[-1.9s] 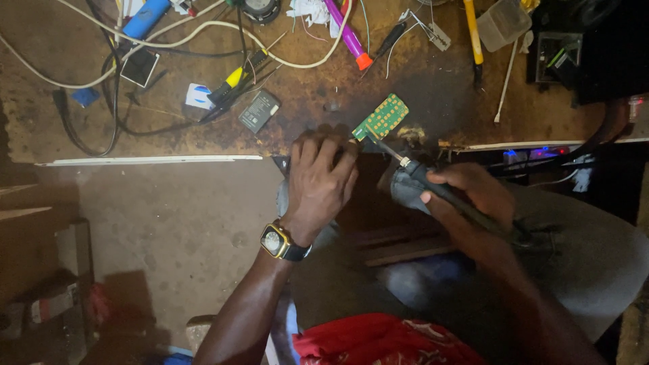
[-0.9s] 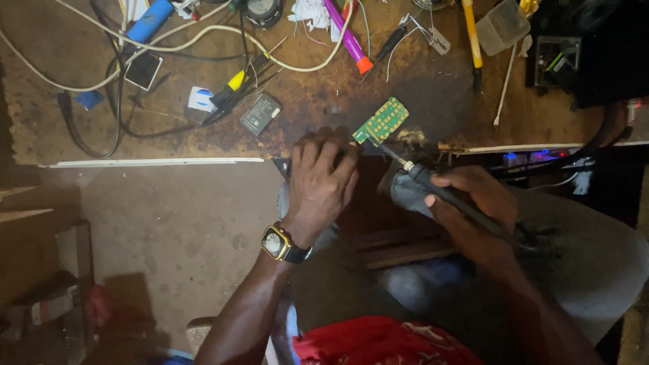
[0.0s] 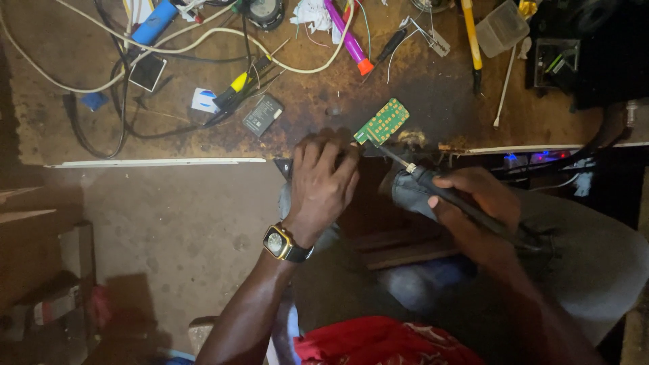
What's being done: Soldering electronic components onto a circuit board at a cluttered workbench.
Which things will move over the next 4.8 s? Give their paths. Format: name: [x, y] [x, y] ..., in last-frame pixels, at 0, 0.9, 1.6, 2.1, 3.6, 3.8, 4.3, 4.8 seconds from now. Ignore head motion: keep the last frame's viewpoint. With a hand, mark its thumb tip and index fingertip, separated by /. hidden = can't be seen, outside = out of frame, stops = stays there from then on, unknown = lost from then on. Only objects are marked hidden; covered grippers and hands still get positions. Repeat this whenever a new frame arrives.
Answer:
black soldering iron: [446, 195] [476, 189] [508, 201] [532, 190] [464, 241] [477, 244] [478, 272] [578, 213]
green circuit board: [385, 122] [385, 123] [382, 125] [384, 117] [385, 260] [385, 235] [383, 253] [397, 296]
small LED with wire legs: [354, 144] hidden [347, 146] hidden [310, 265] [304, 205] [307, 215] [392, 191]
left hand: [358, 159]/[358, 149] [375, 157]/[360, 132] [366, 163]/[360, 160] [383, 145]/[363, 120] [353, 357]/[319, 293] [377, 326]/[355, 270] [374, 312]/[377, 271] [406, 349]/[423, 307]
right hand: [436, 193]/[441, 181] [468, 196]/[477, 177] [493, 205]/[512, 191] [519, 195]/[530, 174] [437, 257]/[451, 208] [445, 258]/[459, 203] [454, 291]/[467, 234] [534, 241]/[545, 158]

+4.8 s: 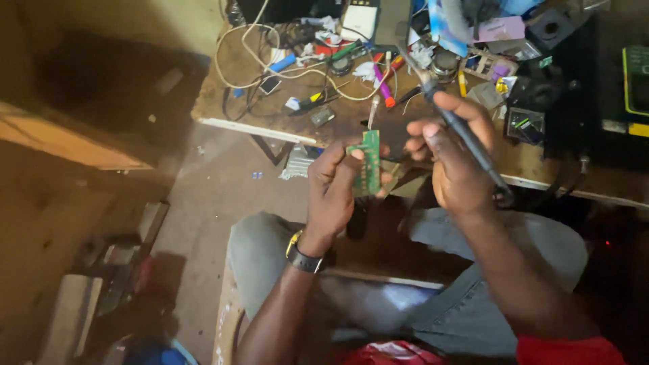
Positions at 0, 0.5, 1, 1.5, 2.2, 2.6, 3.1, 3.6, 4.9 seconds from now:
black soldering iron: [453, 122] [440, 122] [441, 124] [439, 126] [470, 144] [450, 163] [448, 164] stops
green circuit board: [366, 165] [376, 161] [394, 162] [380, 156] [402, 129] stops
small LED with wire legs: [373, 109] [396, 141] [400, 152] [389, 144] [378, 136] stops
left hand: [359, 152]/[372, 144] [383, 163]/[385, 134] [401, 173]/[391, 141] [373, 154]/[364, 158] [391, 153]/[396, 151] [383, 147]/[376, 151] [384, 143]/[383, 137] stops
right hand: [429, 127]/[441, 98] [417, 138]/[429, 107] [410, 139]/[424, 111] [417, 125]/[419, 106] [460, 149]/[462, 136] [438, 167]/[446, 159] [436, 165]/[445, 157] stops

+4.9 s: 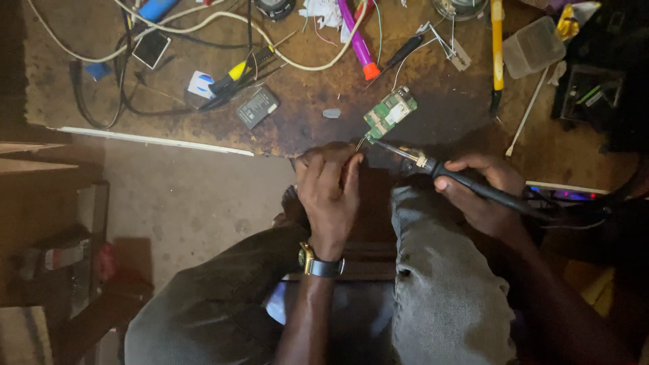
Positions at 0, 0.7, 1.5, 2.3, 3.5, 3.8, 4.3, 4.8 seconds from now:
black soldering iron: [458, 177] [458, 174] [456, 176] [457, 176] [455, 179] [454, 178] [461, 174] [470, 156]
small LED with wire legs: [360, 145] [359, 142] [357, 145] [357, 145] [356, 144] [357, 144] [352, 141] [337, 142]
left hand: [358, 156]/[355, 151] [361, 153]/[354, 146] [357, 153]/[353, 149] [356, 155]/[353, 149] [361, 152]/[354, 152] [360, 152]/[356, 149] [349, 148]/[348, 145] [332, 150]/[330, 143]
right hand: [440, 176]/[453, 165] [441, 177]/[455, 163] [436, 180]/[448, 166] [436, 180]/[449, 167] [440, 175]/[451, 166] [439, 176]/[452, 165] [445, 174]/[457, 160] [459, 155]/[470, 146]

